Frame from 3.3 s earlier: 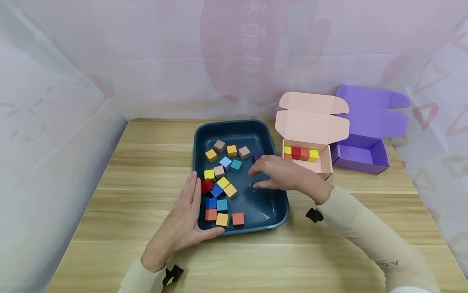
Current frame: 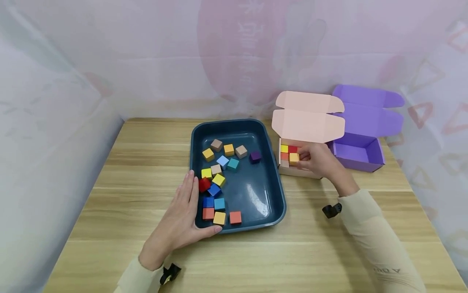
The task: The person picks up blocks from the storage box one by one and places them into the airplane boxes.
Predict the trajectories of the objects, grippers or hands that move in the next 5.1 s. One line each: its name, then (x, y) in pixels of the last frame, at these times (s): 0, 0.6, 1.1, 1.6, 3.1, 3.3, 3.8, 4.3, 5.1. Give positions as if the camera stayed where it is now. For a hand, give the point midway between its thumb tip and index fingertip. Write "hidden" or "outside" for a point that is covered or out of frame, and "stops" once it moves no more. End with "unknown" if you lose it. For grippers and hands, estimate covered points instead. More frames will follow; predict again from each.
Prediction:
coral red wooden cube: (235, 217) (235, 217) (235, 217) (235, 217) (244, 199) (256, 187) (288, 160) (296, 160) (293, 164)
right hand: (290, 161) (289, 162) (284, 160) (250, 191) (241, 201) (252, 189) (285, 164) (293, 162) (291, 165)

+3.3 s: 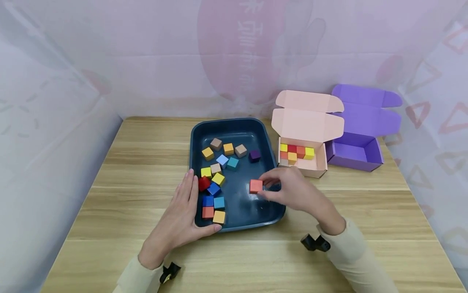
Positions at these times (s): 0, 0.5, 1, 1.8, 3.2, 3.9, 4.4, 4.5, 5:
coral red wooden cube: (256, 186) (289, 160) (296, 159) (292, 163) (292, 164) (292, 164) (292, 164) (292, 164) hidden
teal wooden cube: (233, 163) (233, 163) (233, 163) (233, 163) (233, 163) (232, 163) (235, 161) (236, 159) (252, 151)
right hand: (252, 189) (285, 163) (292, 161) (290, 164) (262, 148) (228, 165) (230, 163) (231, 162) (247, 154)

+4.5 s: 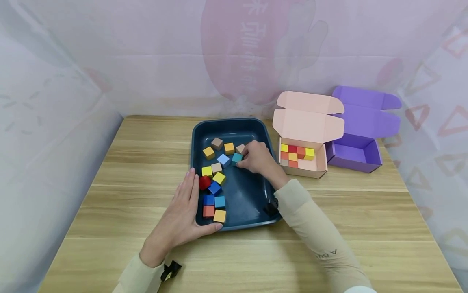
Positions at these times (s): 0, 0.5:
teal wooden cube: (237, 159) (254, 150)
right hand: (232, 161) (249, 154)

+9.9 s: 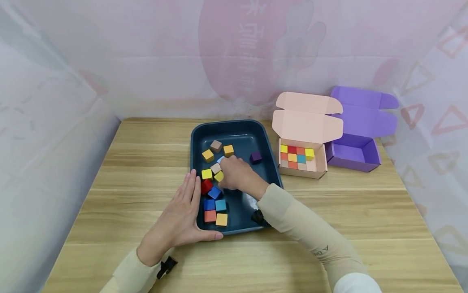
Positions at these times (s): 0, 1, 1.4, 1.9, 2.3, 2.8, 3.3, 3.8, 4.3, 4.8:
yellow wooden cube: (219, 177) (260, 162) (302, 157) (314, 158) (310, 159) (308, 159) (308, 160) stops
right hand: (213, 179) (256, 165) (297, 161) (309, 163) (307, 165) (305, 160) (304, 159) (300, 158) (266, 148) (232, 149)

